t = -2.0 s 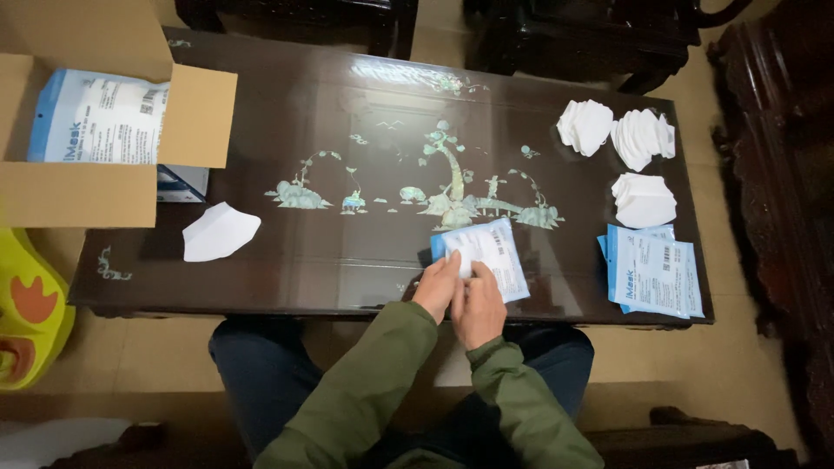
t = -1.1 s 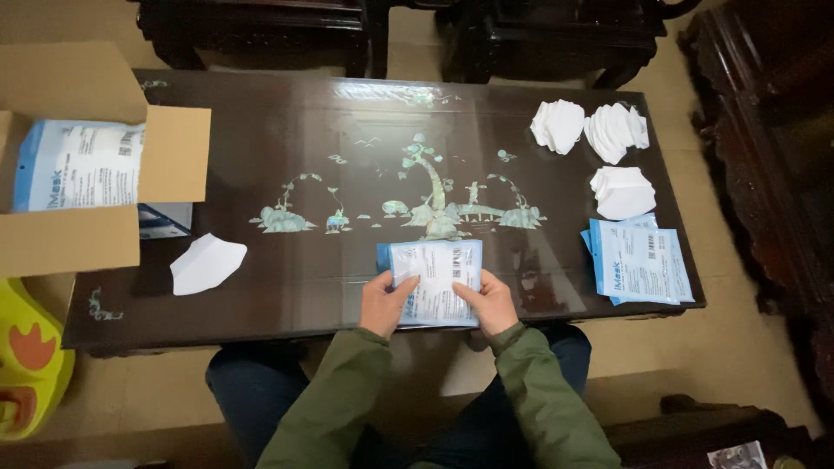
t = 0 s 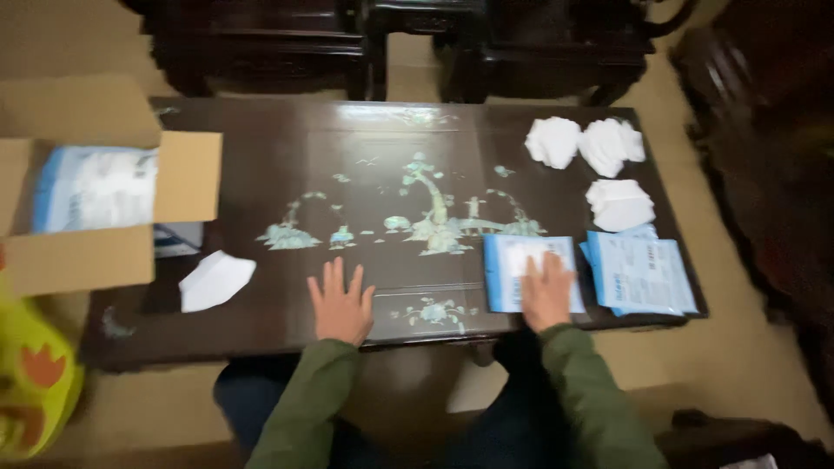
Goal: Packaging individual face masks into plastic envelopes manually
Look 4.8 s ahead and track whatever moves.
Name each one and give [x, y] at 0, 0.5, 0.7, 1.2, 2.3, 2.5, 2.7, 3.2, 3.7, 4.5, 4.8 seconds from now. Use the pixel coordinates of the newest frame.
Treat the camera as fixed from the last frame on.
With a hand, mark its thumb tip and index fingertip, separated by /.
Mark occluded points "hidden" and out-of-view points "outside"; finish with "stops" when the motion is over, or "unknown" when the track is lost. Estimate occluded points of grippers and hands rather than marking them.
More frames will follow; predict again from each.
blue and white plastic mask envelope: [532, 274] [543, 272] [543, 272] [543, 272] [543, 272] [543, 272] [543, 272] [543, 272] [539, 273] [480, 278] [475, 283]
white folded face mask: [216, 280] [216, 280] [220, 275] [219, 275] [416, 291] [416, 298] [414, 299] [409, 288] [405, 297] [449, 299] [443, 292]
left hand: [372, 288]/[359, 268] [326, 273]/[307, 256] [259, 279]/[228, 264] [238, 292]/[230, 275] [415, 300]/[397, 281] [404, 292]/[391, 271] [411, 299]/[402, 279] [410, 291]/[405, 290] [403, 286]/[401, 294] [446, 294]/[443, 301] [441, 285]/[437, 293]
right hand: [518, 278]/[523, 256] [429, 295]/[435, 271] [428, 297]/[435, 274] [428, 297]/[435, 275] [431, 286]/[441, 284] [428, 295]/[434, 285] [422, 303]/[422, 279] [425, 294]/[426, 293] [502, 278]/[526, 268] [472, 291]/[478, 291] [458, 299]/[466, 302]

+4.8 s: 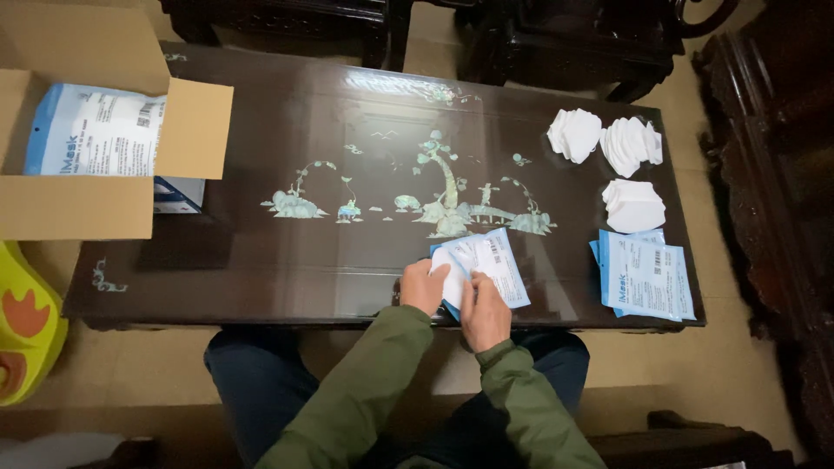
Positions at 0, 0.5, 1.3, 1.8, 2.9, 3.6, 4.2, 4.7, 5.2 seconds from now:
blue and white plastic mask envelope: [482, 271] [452, 273] [440, 280] [441, 256] [452, 252] [423, 260] [433, 250] [223, 148] [124, 124]
left hand: [446, 269]/[440, 277] [455, 267]/[455, 269] [428, 273]/[416, 265] [405, 270]/[396, 258] [437, 262]/[402, 230] [430, 275]/[422, 244] [411, 262]/[366, 230] [189, 181]/[170, 178] [61, 136]/[43, 120]
right hand: [464, 285]/[471, 289] [451, 299]/[461, 292] [449, 279]/[458, 273] [450, 261]/[459, 258] [453, 271]/[459, 261] [432, 270]/[438, 243] [444, 271]/[453, 258] [460, 269]/[484, 250] [458, 265]/[481, 249]

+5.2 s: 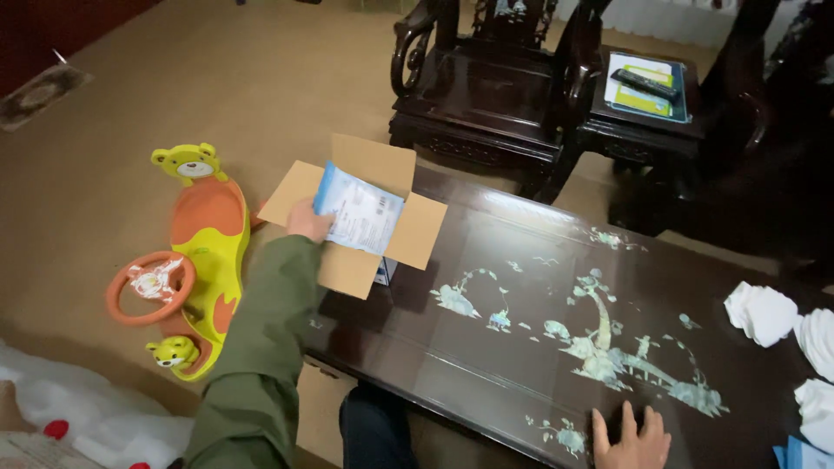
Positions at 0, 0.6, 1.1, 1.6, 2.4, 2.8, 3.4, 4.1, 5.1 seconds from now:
blue and white plastic mask envelope: [358, 211] [356, 227] [342, 215] [351, 216] stops
stack of white face masks: [761, 313] [761, 313] [761, 313] [761, 313] [756, 306] [754, 307] [671, 327] [408, 322] hidden
blue and white plastic mask envelope: [813, 456] [813, 456] [813, 456] [813, 456] [813, 456] [813, 456] [813, 456] [813, 456] outside
left hand: [330, 215]/[323, 202] [387, 232]/[357, 201] [378, 211]/[360, 191] [516, 357]/[501, 325] [521, 350]/[507, 326] [521, 349]/[508, 325] [539, 357]/[532, 330] [413, 324]/[381, 296] unknown
right hand: [596, 413]/[626, 406] [591, 409]/[620, 400] [586, 412]/[614, 400] [590, 413]/[620, 401] [709, 299]/[764, 307] [732, 315]/[764, 299] [682, 348]/[681, 335] [553, 410]/[577, 390] outside

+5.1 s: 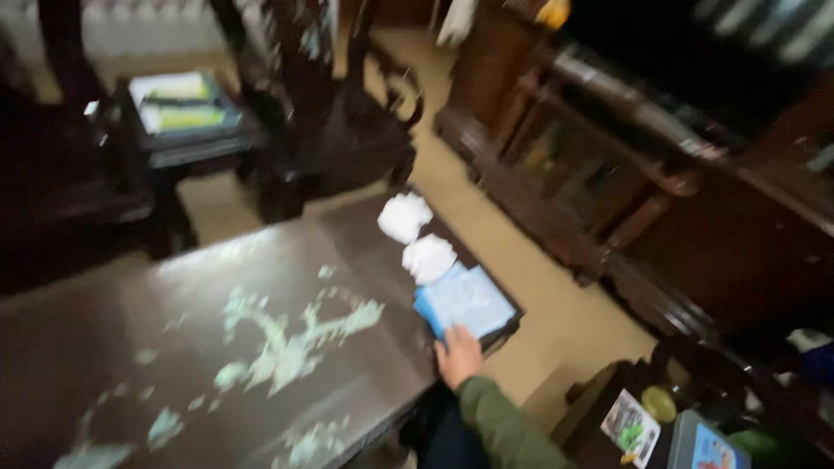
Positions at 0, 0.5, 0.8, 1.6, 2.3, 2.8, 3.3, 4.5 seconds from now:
blue and white plastic mask envelope: [467, 305] [468, 273] [377, 287] [377, 330] [375, 330] [375, 330] [375, 330] [319, 378]
white folded face mask: hidden hidden hidden outside [254, 425] [254, 424] [256, 424] [262, 445]
right hand: [435, 344]/[446, 330] [479, 307]/[482, 292] [380, 348]/[375, 325] [348, 366]/[354, 347] [274, 420]/[291, 408] [273, 437]/[265, 418] [258, 428]/[256, 428] [299, 423]/[308, 406]

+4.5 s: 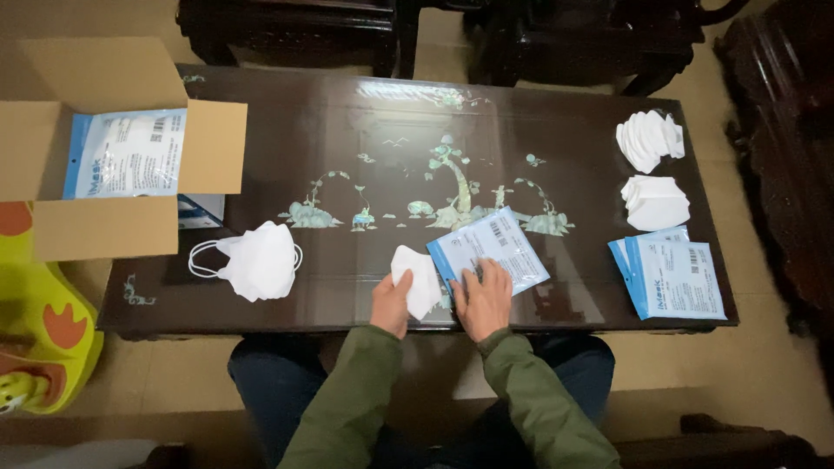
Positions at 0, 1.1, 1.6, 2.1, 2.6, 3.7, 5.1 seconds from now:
blue and white plastic mask envelope: [489, 257] [459, 260] [456, 264] [494, 262] [551, 261] stops
white folded face mask: hidden hidden hidden hidden [259, 253] [419, 251] [422, 274]
left hand: [413, 271]/[414, 273] [449, 262]/[450, 263] [438, 269]/[432, 275] [407, 266]/[397, 243] [304, 256]/[272, 245] [419, 258]/[405, 253] [417, 267]/[419, 261]
right hand: [452, 282]/[464, 274] [492, 266]/[518, 250] [486, 268]/[506, 247] [485, 273]/[479, 250] [511, 269]/[504, 250] [457, 257]/[447, 255] [436, 276]/[437, 279]

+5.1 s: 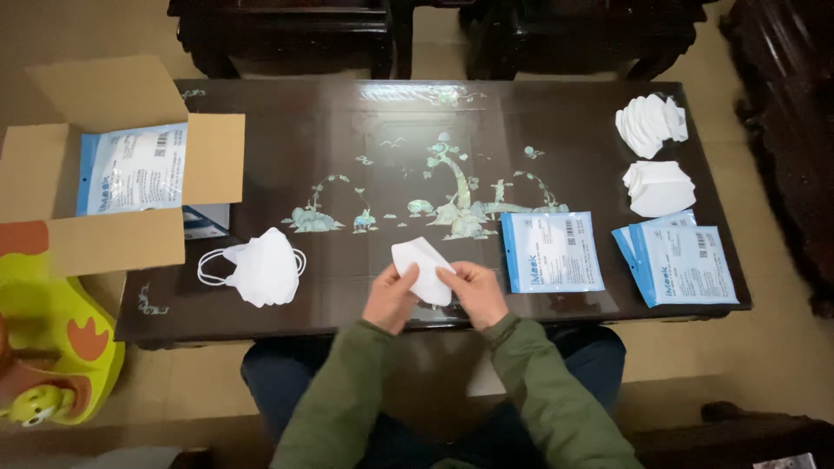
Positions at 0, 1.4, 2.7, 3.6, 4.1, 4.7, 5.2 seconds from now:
blue and white plastic mask envelope: [551, 251] [494, 260] [456, 274] [549, 258] stops
white folded face mask: [422, 270] [463, 274] hidden hidden hidden hidden hidden
white folded face mask: hidden hidden hidden hidden hidden [261, 258] [411, 255]
left hand: [417, 263]/[419, 257] [463, 268]/[461, 267] [438, 269]/[425, 285] [400, 269]/[380, 248] [344, 259]/[317, 242] [270, 271]/[259, 256] [414, 265]/[399, 253]
right hand: [436, 271]/[438, 274] [479, 274]/[483, 274] [488, 266]/[495, 255] [539, 266]/[538, 243] [441, 276]/[452, 251] [440, 277]/[451, 254] [435, 266]/[429, 260]

